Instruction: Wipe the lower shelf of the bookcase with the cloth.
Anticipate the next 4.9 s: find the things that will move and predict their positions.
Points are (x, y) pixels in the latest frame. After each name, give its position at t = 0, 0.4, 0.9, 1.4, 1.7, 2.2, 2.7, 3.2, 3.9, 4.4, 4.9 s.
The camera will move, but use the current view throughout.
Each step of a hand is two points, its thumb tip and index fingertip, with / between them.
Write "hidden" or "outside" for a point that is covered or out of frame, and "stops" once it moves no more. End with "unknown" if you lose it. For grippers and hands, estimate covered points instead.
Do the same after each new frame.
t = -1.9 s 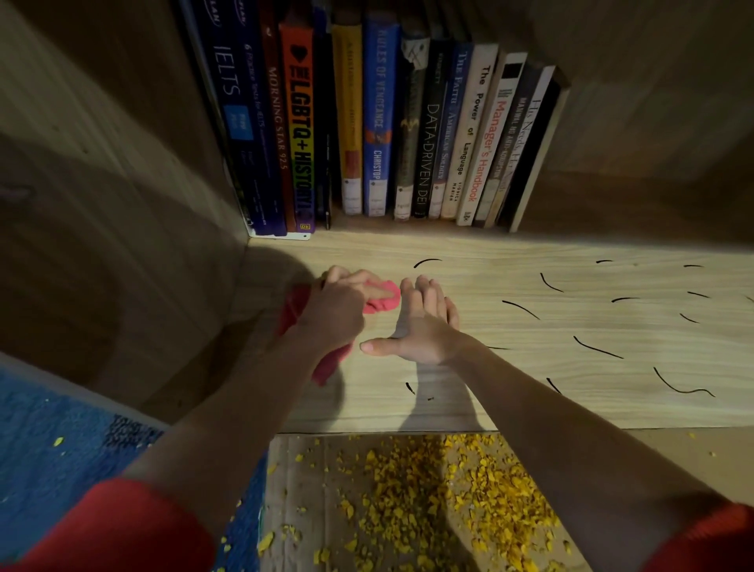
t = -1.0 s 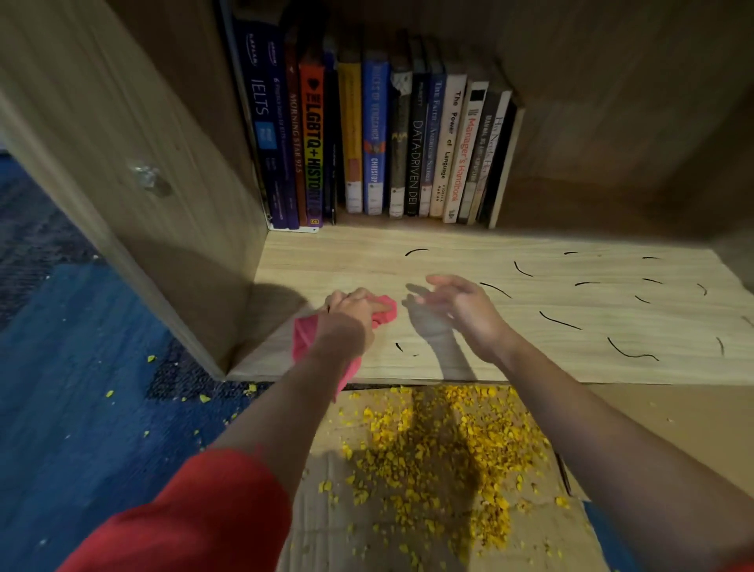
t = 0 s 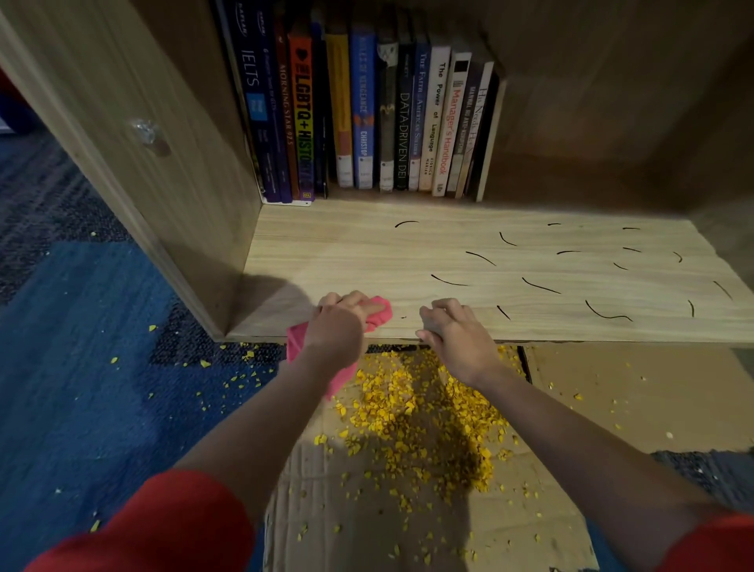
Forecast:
pink cloth: (330, 339) (321, 345) (311, 315) (312, 308) (328, 322) (330, 311) (347, 346) (352, 350) (429, 351) (468, 348) (467, 352)
left hand: (346, 321)/(381, 297) (346, 323)/(368, 302) (353, 308)/(380, 289) (355, 300)/(377, 277) (364, 307)/(398, 287) (367, 301)/(398, 283) (395, 331)/(422, 308) (397, 325)/(409, 299) (434, 324)/(433, 300) (452, 324)/(481, 314) (400, 330)/(405, 303)
right hand: (419, 328)/(420, 306) (421, 332)/(421, 305) (421, 334)/(423, 309) (421, 334)/(423, 309) (420, 337)/(423, 313) (420, 335)/(422, 311) (420, 333)/(419, 307) (430, 329)/(421, 305) (504, 348)/(474, 328) (474, 325)/(468, 291) (465, 354)/(448, 314)

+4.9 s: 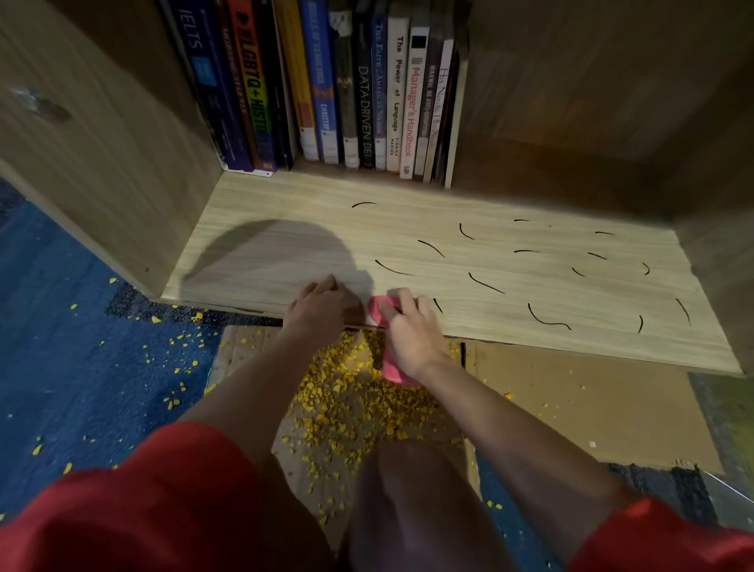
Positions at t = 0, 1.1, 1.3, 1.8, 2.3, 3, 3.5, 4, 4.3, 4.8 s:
pink cloth: (392, 340) (446, 350) (454, 337) (419, 356) (440, 344) (391, 313) (421, 322) (417, 317) (417, 321) (407, 309)
left hand: (331, 311)/(345, 285) (398, 319)/(378, 283) (398, 319)/(376, 279) (397, 319)/(378, 280) (344, 310)/(353, 283) (311, 310)/(323, 280) (366, 308)/(347, 264) (365, 308)/(344, 262) (367, 310)/(346, 266) (367, 307)/(345, 257)
right hand: (390, 342)/(381, 301) (454, 332)/(433, 313) (452, 312)/(434, 289) (423, 333)/(407, 303) (451, 308)/(434, 296) (389, 320)/(373, 287) (417, 335)/(404, 288) (407, 330)/(398, 275) (409, 334)/(395, 283) (392, 319)/(386, 264)

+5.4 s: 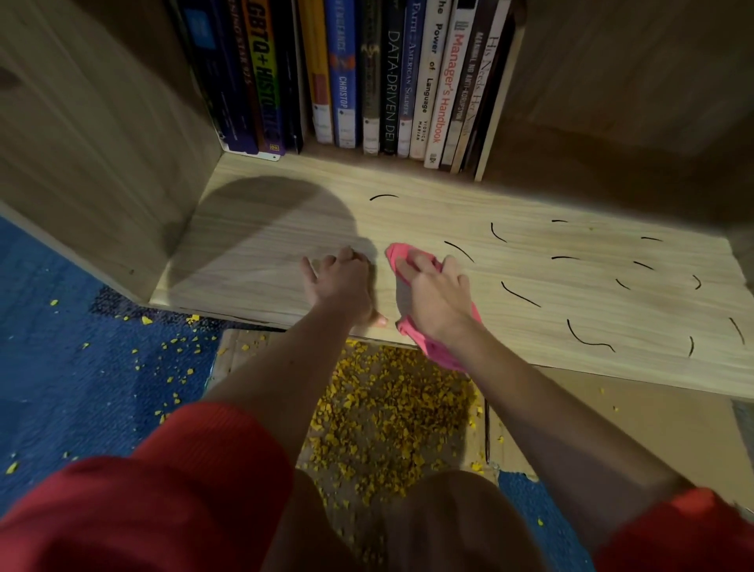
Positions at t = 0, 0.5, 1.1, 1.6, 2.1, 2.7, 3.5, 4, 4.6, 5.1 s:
pink cloth: (426, 309) (426, 325) (428, 318) (427, 313) (417, 272) (415, 235) (409, 236) (404, 238) (403, 244) (421, 296)
left hand: (387, 317)/(364, 261) (382, 315)/(362, 257) (374, 299)/(364, 264) (381, 296)/(371, 262) (389, 277)/(338, 210) (395, 280)/(340, 212) (395, 280)/(338, 213) (396, 279)/(339, 214) (395, 279)/(339, 213) (373, 286)/(337, 212)
right hand: (398, 312)/(397, 256) (401, 332)/(393, 273) (402, 332)/(393, 268) (399, 320)/(396, 258) (398, 269)/(393, 221) (391, 230)/(387, 192) (385, 222)/(380, 194) (381, 242)/(370, 197) (375, 250)/(371, 200) (385, 297)/(395, 238)

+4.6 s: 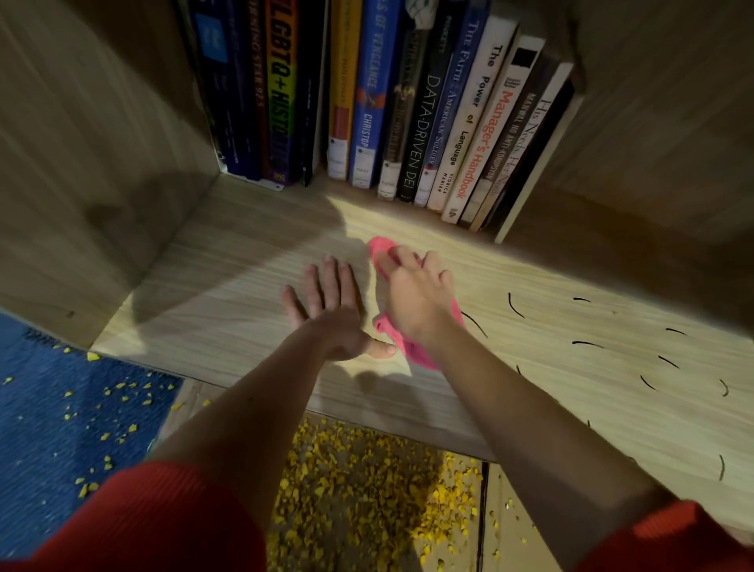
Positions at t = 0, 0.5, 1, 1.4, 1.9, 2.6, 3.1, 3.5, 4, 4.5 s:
pink cloth: (410, 307) (424, 373) (439, 451) (506, 491) (492, 444) (487, 425) (479, 386) (484, 389) (472, 373) (470, 387)
left hand: (396, 348)/(341, 261) (370, 354)/(340, 261) (384, 417)/(373, 346) (440, 424)/(429, 359) (451, 393)/(434, 320) (449, 390)/(419, 313) stops
right hand: (377, 309)/(379, 252) (382, 369)/(402, 300) (424, 446)/(426, 373) (495, 476)/(495, 409) (481, 433)/(484, 377) (454, 421)/(475, 351) (450, 379)/(466, 316) (451, 379)/(465, 313) (440, 360)/(457, 301) (435, 373)/(453, 307)

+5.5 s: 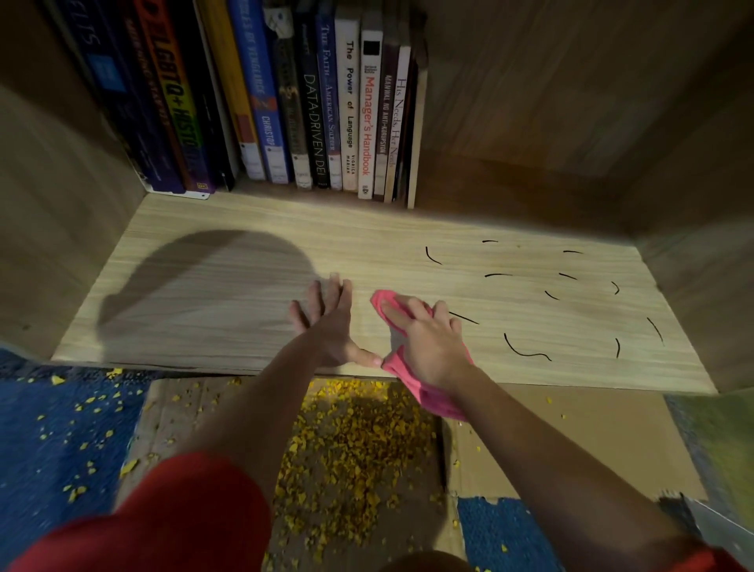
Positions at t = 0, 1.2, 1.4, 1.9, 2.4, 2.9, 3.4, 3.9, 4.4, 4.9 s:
pink cloth: (415, 357) (463, 396) (468, 395) (474, 390) (441, 384) (444, 370) (411, 362) (406, 364) (382, 348) (388, 337)
left hand: (381, 365)/(346, 276) (409, 370)/(393, 325) (399, 358)/(392, 324) (391, 333)/(384, 317) (389, 346)/(398, 327) (457, 369)/(428, 318) (433, 348)/(429, 296) (431, 338)/(434, 296) (413, 327)/(441, 294) (427, 320)/(454, 290)
right hand: (381, 357)/(381, 296) (468, 371)/(446, 338) (468, 372)/(449, 337) (471, 370)/(444, 340) (436, 358)/(431, 333) (488, 331)/(468, 308) (486, 382)/(514, 310) stops

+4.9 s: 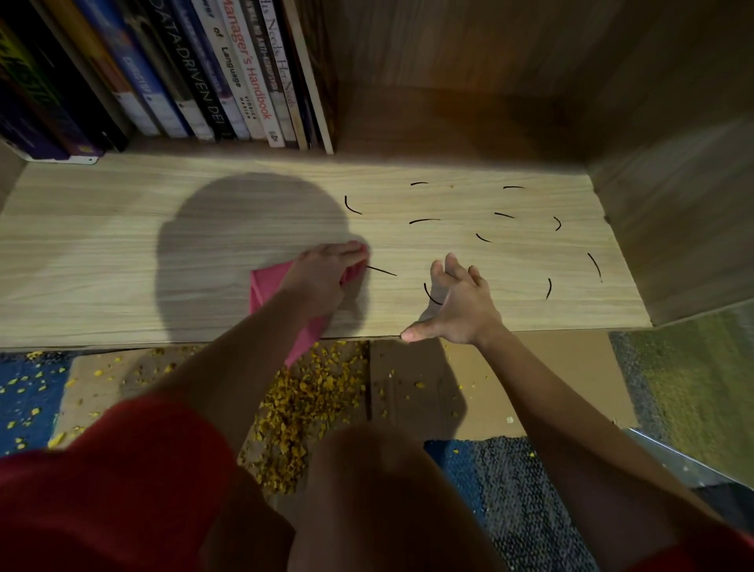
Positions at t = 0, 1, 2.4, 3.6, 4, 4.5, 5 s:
pink cloth: (298, 297) (299, 303) (300, 307) (321, 303) (328, 300) (320, 302) (295, 292)
left hand: (337, 276)/(369, 242) (339, 283)/(366, 243) (355, 293)/(379, 268) (360, 297)/(395, 271) (371, 293)/(411, 264) (361, 286)/(394, 254) (347, 266)/(370, 237)

